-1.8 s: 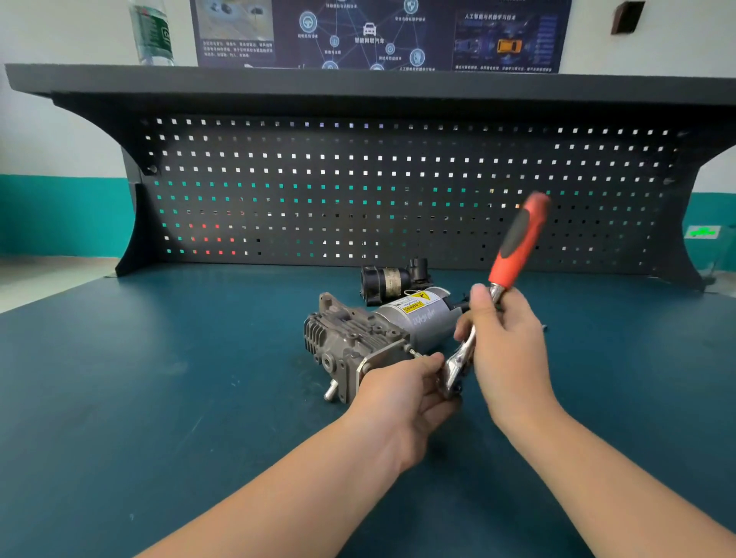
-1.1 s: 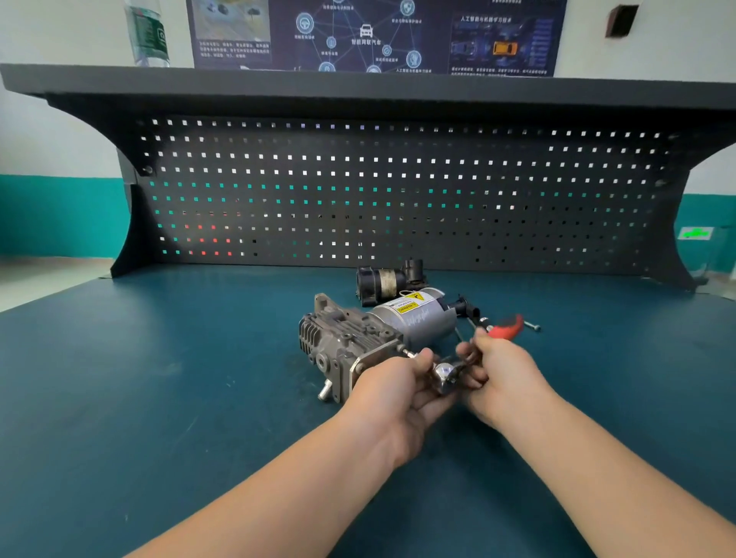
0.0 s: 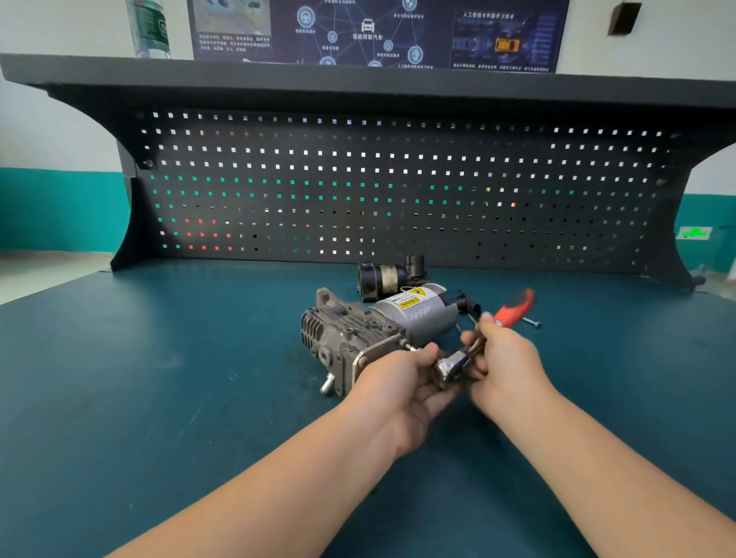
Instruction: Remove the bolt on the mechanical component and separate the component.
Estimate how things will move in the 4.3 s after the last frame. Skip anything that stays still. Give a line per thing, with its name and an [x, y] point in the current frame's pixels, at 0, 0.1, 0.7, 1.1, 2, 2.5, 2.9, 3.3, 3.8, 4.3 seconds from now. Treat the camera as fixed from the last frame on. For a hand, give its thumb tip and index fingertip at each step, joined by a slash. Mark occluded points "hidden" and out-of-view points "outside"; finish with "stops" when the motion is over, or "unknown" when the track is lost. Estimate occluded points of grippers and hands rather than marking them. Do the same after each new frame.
red-handled ratchet wrench: [485, 333] [481, 341] [396, 332] [495, 305] [447, 291] [486, 336] [430, 304] [482, 285] [487, 332] [412, 311]
left hand: [444, 355]/[451, 356] [443, 358]/[450, 357] [413, 345]/[431, 337] [445, 359]/[449, 356] [444, 356]/[460, 346] [444, 357]/[450, 360] [441, 351]/[456, 349] [444, 358]/[453, 359] [442, 359]/[449, 362] [429, 348]/[447, 345]
right hand: [481, 315]/[475, 326] [477, 324]/[471, 333] [389, 333]/[390, 330] [485, 289]/[473, 306] [424, 298]/[433, 318] [481, 319]/[472, 330] [414, 307]/[413, 318] [463, 279]/[459, 306] [482, 313]/[471, 324] [399, 320]/[402, 329]

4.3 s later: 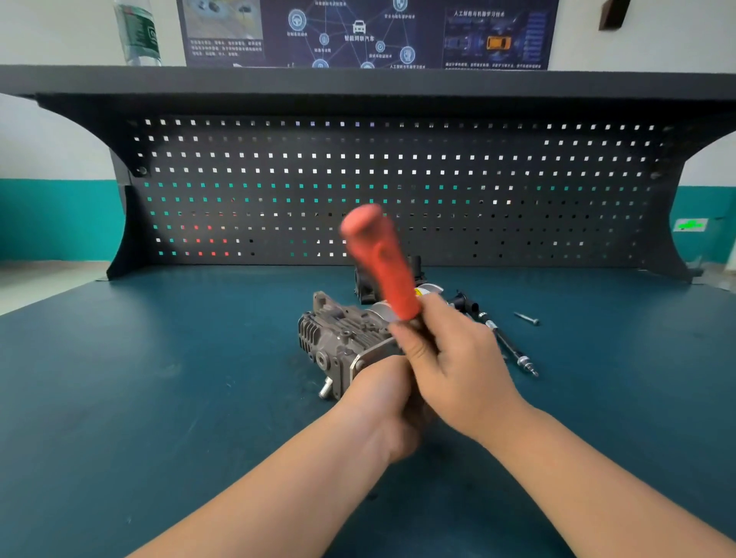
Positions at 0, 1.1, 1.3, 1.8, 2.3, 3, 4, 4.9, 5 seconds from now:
red-handled ratchet wrench: [407, 313] [395, 325] [470, 283] [486, 317] [443, 292] [475, 348] [480, 342] [482, 287] [490, 300]
left hand: [427, 350]/[445, 346] [416, 348]/[431, 343] [442, 357]/[449, 355] [441, 354]/[446, 360] [436, 360]/[448, 355] [435, 366]/[441, 365] [440, 363]/[445, 361] stops
right hand: [395, 322]/[398, 331] [386, 330]/[388, 327] [450, 279]/[452, 305] [480, 297]/[471, 310] [421, 295]/[428, 315] [469, 332]/[464, 340] [475, 326]/[467, 335] [465, 279]/[460, 306] [480, 288]/[469, 309]

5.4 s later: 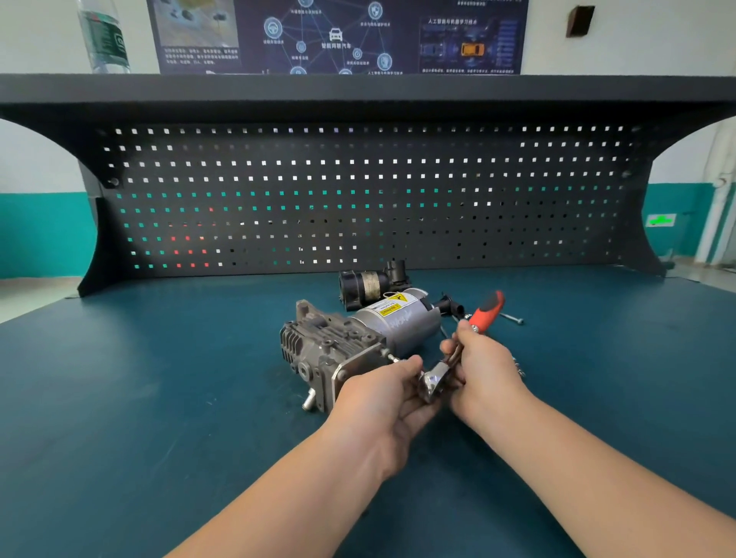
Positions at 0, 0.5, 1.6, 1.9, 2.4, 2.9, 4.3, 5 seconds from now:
red-handled ratchet wrench: [465, 341] [382, 331] [395, 318] [474, 309] [469, 295] [458, 288] [470, 320] [385, 329]
left hand: [428, 365]/[432, 369] [406, 354]/[422, 346] [422, 354]/[441, 349] [427, 366]/[434, 365] [433, 363]/[439, 369] [427, 369]/[437, 364] [430, 365]/[433, 367] [410, 351]/[427, 346]
right hand: [460, 320]/[452, 330] [375, 335]/[374, 335] [383, 325]/[384, 330] [467, 293]/[456, 314] [457, 284]/[449, 312] [440, 282]/[439, 311] [463, 301]/[457, 316] [375, 336]/[380, 341]

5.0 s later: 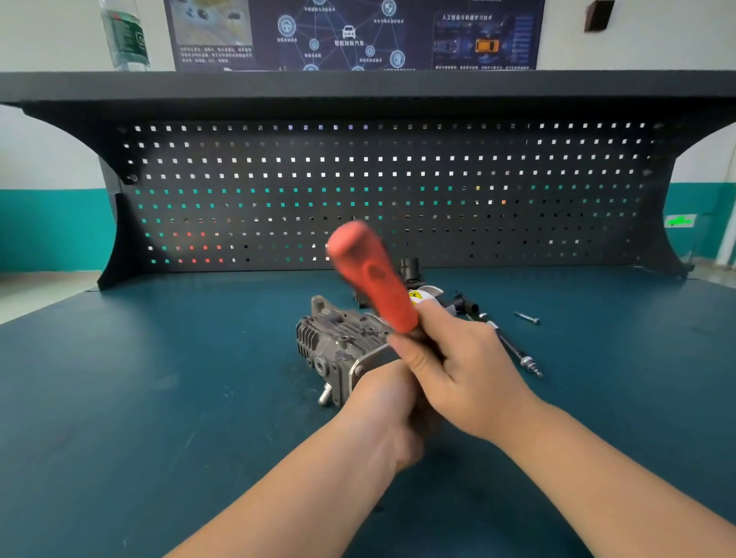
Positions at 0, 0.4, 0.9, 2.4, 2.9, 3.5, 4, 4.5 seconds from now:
red-handled ratchet wrench: [405, 324] [489, 318] [482, 293] [567, 332] [532, 332] [486, 331] [492, 323] [488, 318]
grey metal air compressor assembly: [369, 336] [369, 336] [369, 336] [369, 336] [369, 336] [385, 338] [380, 336] [396, 333]
short cover plate bolt: [404, 352] [404, 352] [404, 355] [463, 354] hidden hidden hidden hidden
left hand: [427, 348]/[445, 343] [447, 364]/[453, 364] [448, 365]/[455, 368] [461, 349]/[470, 351] unknown
right hand: [396, 332]/[399, 337] [482, 298]/[474, 314] [464, 284]/[461, 313] [559, 316]/[561, 317] unknown

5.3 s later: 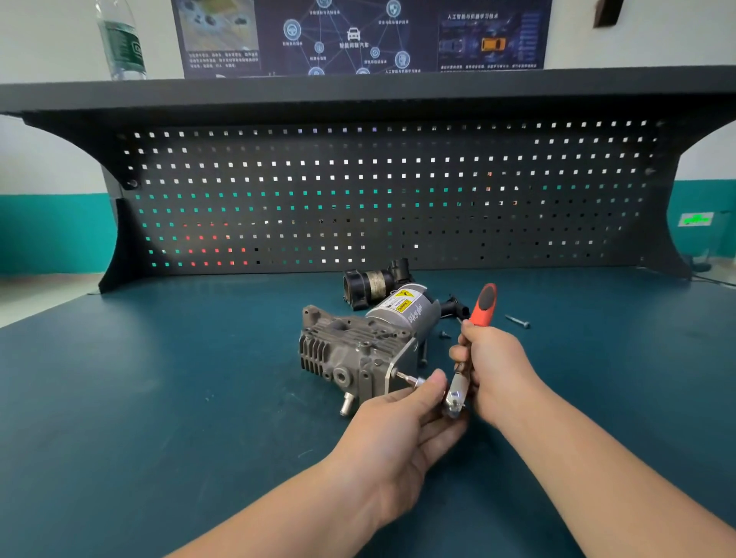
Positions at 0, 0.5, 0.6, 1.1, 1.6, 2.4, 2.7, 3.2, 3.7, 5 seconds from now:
red-handled ratchet wrench: [470, 346] [482, 299] [458, 289] [474, 322] [466, 295] [462, 364] [465, 297] [461, 296] [466, 331] [444, 303]
short cover plate bolt: [394, 372] [393, 372] [392, 373] [389, 371] [381, 373] [388, 370] [377, 374] [376, 373] [381, 371] [372, 375]
left hand: [449, 376]/[465, 387] [449, 380]/[463, 391] [449, 373]/[467, 386] [444, 380]/[452, 387] [439, 371]/[450, 386] [436, 381]/[447, 392] [438, 375]/[445, 387] [435, 379]/[446, 389] [432, 379]/[442, 387] [428, 379]/[442, 383]
right hand: [458, 327]/[456, 338] [469, 276]/[460, 311] [438, 281]/[443, 312] [464, 301]/[457, 324] [452, 278]/[447, 314] [453, 343]/[449, 351] [448, 282]/[446, 318] [445, 283]/[441, 318] [459, 305]/[452, 327] [421, 292]/[423, 324]

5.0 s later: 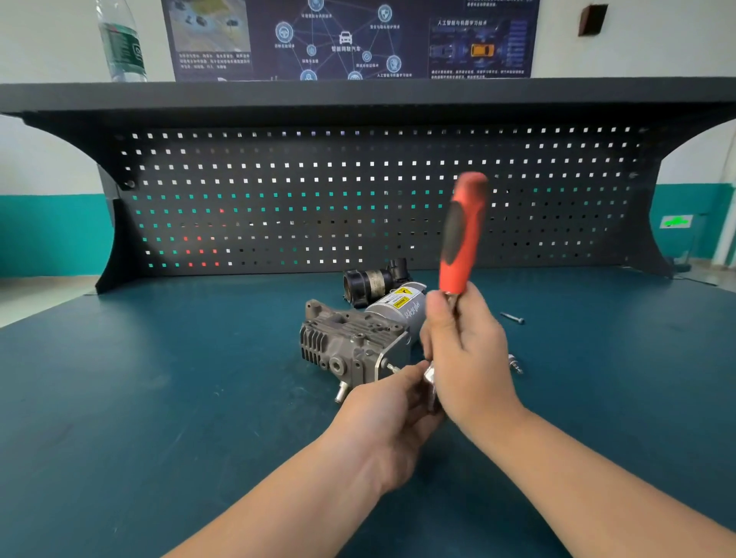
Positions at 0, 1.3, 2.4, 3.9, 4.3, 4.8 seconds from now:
red-handled ratchet wrench: [452, 296] [419, 306] [433, 300] [460, 342] [421, 320] [464, 320]
right hand: [430, 286]/[433, 316] [397, 306]/[403, 328] [412, 301]/[415, 323] [450, 319]/[446, 331] [398, 317]/[404, 328] [459, 301]/[451, 322]

